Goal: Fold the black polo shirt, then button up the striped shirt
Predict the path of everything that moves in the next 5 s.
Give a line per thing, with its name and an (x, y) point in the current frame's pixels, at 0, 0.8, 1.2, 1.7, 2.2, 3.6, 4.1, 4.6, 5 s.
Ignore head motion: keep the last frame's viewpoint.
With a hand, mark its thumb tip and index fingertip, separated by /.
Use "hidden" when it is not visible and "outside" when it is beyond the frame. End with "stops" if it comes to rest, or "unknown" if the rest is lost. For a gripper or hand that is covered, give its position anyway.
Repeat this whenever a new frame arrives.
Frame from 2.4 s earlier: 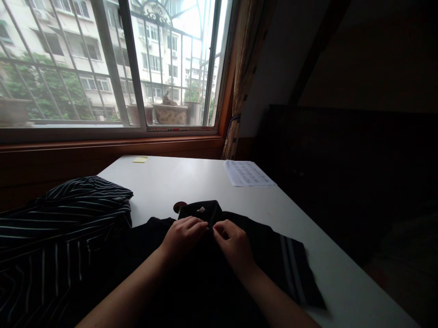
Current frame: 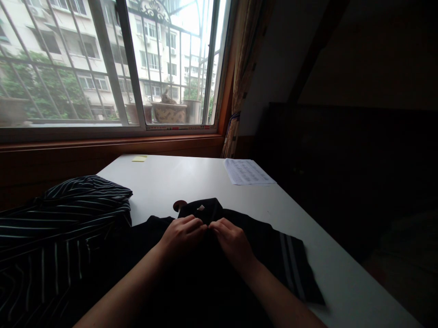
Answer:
right hand: (215, 228)/(207, 230) (215, 229)/(214, 223) (219, 229)/(213, 226) (217, 227)/(211, 227) (217, 227)/(215, 229) (214, 229)/(207, 226) stops

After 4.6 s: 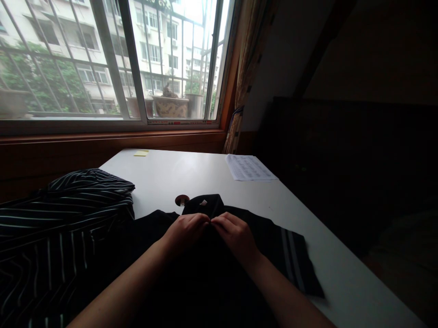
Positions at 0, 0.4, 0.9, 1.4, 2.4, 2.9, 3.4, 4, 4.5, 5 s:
left hand: (206, 224)/(209, 223) (209, 227)/(207, 223) (206, 224)/(206, 223) (206, 222)/(203, 219) (206, 222)/(204, 218) (207, 223)/(205, 219) (208, 222)/(207, 217) stops
right hand: (215, 224)/(210, 223) (214, 223)/(210, 223) (214, 224)/(209, 223) (215, 224)/(213, 219) (216, 223)/(212, 215) (220, 220)/(218, 219) (215, 224)/(213, 221) stops

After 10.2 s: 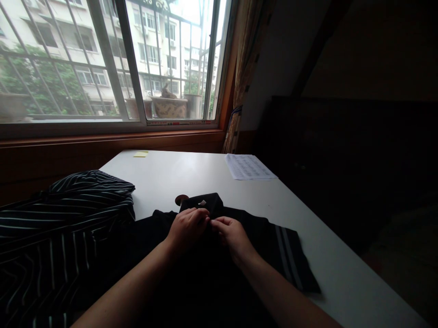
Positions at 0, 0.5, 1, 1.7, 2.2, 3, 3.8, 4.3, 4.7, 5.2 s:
black polo shirt: (202, 268) (202, 268) (202, 269) (202, 268) (202, 268) (201, 269) (200, 270) (200, 270) (200, 270) (199, 281)
left hand: (207, 218)/(208, 216) (207, 218)/(207, 215) (206, 218)/(205, 212) (194, 217)/(200, 214) (187, 213)/(194, 212) (198, 223)/(203, 204) (195, 222)/(203, 220) (197, 226)/(208, 222) (200, 230)/(211, 224) (201, 241)/(212, 225)
right hand: (210, 222)/(211, 224) (210, 221)/(211, 225) (209, 221)/(210, 224) (219, 216)/(217, 217) (212, 227)/(204, 217) (213, 228)/(212, 213) (215, 224)/(219, 210) (216, 223)/(220, 208) (218, 223)/(222, 207) (255, 223)/(252, 210)

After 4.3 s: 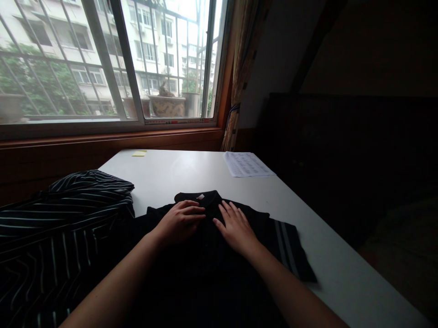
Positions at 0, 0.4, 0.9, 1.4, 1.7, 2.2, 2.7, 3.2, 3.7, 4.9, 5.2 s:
black polo shirt: (200, 265) (200, 265) (199, 276) (206, 282) (210, 285) (211, 295) (210, 280) (210, 273) (211, 281) (208, 278) (206, 280)
left hand: (197, 222)/(208, 219) (200, 227)/(210, 220) (201, 237)/(212, 221) (237, 312)/(246, 273) (185, 291)/(191, 254) (177, 320)/(183, 287) (197, 223)/(194, 210) (188, 218)/(188, 203) (200, 247)/(202, 226) (208, 275)/(217, 251) (272, 267)/(269, 243)
right hand: (215, 220)/(219, 205) (217, 219)/(221, 204) (254, 219)/(250, 207) (277, 225)/(276, 212) (287, 236)/(287, 220) (294, 245)/(289, 226) (226, 217)/(226, 205) (228, 211)/(227, 199) (226, 245)/(224, 223) (303, 216)/(304, 218) (297, 204)/(297, 203)

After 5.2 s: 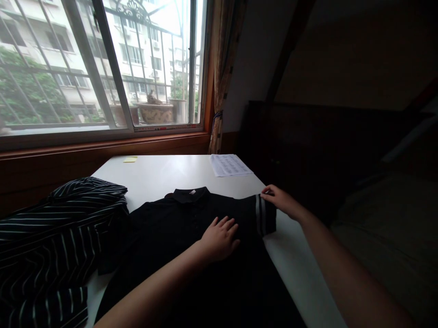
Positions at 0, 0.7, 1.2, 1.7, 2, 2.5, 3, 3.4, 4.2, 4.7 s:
black polo shirt: (191, 259) (190, 254) (188, 254) (189, 255) (188, 254) (186, 253) (186, 250) (186, 250) (185, 249) (183, 251)
left hand: (240, 243)/(240, 226) (233, 210)/(232, 200) (225, 200)/(227, 201) (214, 212)/(218, 198) (220, 208)/(226, 198) (234, 199)/(225, 186) (230, 196)/(227, 184) (232, 201)/(239, 193) (232, 204)/(235, 201) (227, 206)/(228, 199)
right hand: (260, 195)/(261, 194) (239, 204)/(238, 191) (255, 236)/(249, 220) (260, 246)/(253, 240) (256, 250)/(245, 233) (250, 255)/(242, 253) (251, 256)/(243, 252) (251, 256)/(242, 251) (253, 247)/(246, 243) (254, 245)/(250, 235)

